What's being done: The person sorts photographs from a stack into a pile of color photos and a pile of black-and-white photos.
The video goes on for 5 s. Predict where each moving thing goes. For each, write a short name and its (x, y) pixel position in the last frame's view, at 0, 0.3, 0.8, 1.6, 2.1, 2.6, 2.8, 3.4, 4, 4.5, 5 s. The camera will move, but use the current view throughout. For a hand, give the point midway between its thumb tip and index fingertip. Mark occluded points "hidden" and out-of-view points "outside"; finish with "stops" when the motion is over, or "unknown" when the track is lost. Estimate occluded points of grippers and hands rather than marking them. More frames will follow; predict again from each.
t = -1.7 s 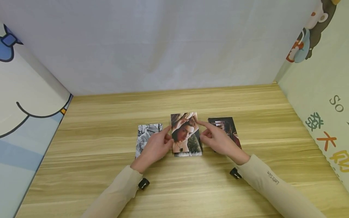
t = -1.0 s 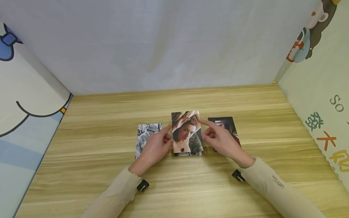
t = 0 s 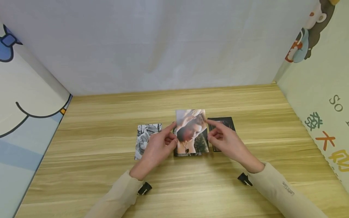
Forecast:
color portrait photo of a woman: (192, 131) (196, 130) (202, 129) (212, 127) (217, 127) (222, 127) (223, 127) (225, 127) (225, 129) (225, 130) (224, 132)
left hand: (174, 130) (178, 129) (184, 129) (192, 127) (198, 126) (202, 127) (202, 127) (206, 126) (206, 128) stops
right hand: (203, 128) (207, 127) (214, 127) (223, 125) (228, 125) (232, 125) (233, 125) (235, 125) (233, 126) (233, 126) (231, 128)

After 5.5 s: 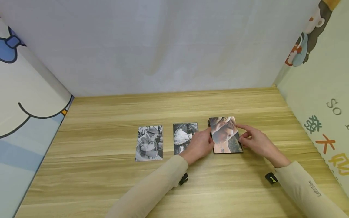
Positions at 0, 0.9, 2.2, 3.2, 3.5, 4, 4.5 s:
left hand: (207, 134) (207, 139) (208, 139) (209, 133) (207, 133) (194, 133) (180, 132)
right hand: (231, 131) (230, 131) (230, 132) (231, 129) (232, 129) (229, 130) (223, 130)

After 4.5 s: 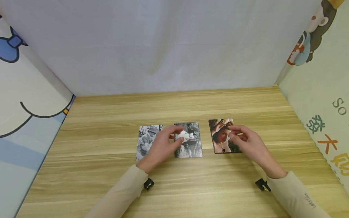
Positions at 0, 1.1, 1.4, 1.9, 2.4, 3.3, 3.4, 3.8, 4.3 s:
black-and-white photo of a white dress: (188, 139) (188, 139) (188, 139) (188, 139) (188, 139) (188, 140) (188, 139) (185, 134) (185, 132)
left hand: (181, 132) (171, 133) (172, 134) (172, 134) (170, 140) (172, 139) (172, 139) (172, 130) (171, 129)
right hand: (224, 130) (207, 132) (203, 131) (199, 131) (198, 133) (196, 134) (196, 134) (194, 129) (194, 128)

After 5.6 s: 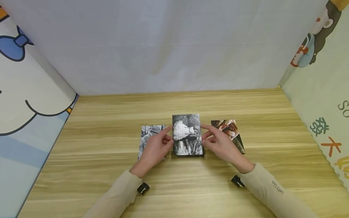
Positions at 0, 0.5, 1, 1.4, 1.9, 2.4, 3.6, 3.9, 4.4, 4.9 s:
black-and-white photo of a white dress: (187, 134) (186, 134) (184, 134) (182, 134) (179, 134) (174, 134) (162, 135) (158, 136) (154, 136) (154, 138)
left hand: (171, 132) (169, 132) (167, 132) (165, 132) (162, 132) (157, 132) (146, 132) (144, 132) (141, 132) (140, 132)
right hand: (197, 132) (196, 133) (195, 132) (194, 130) (190, 129) (186, 129) (173, 130) (170, 130) (167, 130) (165, 131)

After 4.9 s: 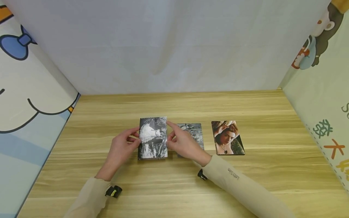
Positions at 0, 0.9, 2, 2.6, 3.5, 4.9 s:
left hand: (140, 132) (140, 134) (141, 136) (142, 135) (151, 130) (171, 133)
right hand: (165, 131) (164, 133) (164, 134) (165, 133) (179, 128) (200, 130)

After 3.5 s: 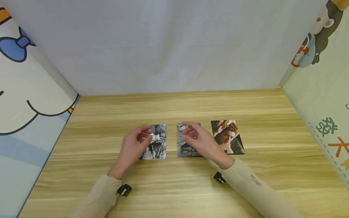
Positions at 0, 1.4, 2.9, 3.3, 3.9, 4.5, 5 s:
black-and-white group photo: (190, 139) (190, 139) (190, 140) (194, 144) (194, 139) (191, 137) (186, 133)
left hand: (151, 131) (171, 133) (175, 136) (179, 140) (178, 137) (175, 135) (171, 131)
right hand: (179, 128) (200, 130) (198, 135) (200, 135) (201, 132) (200, 131) (196, 129)

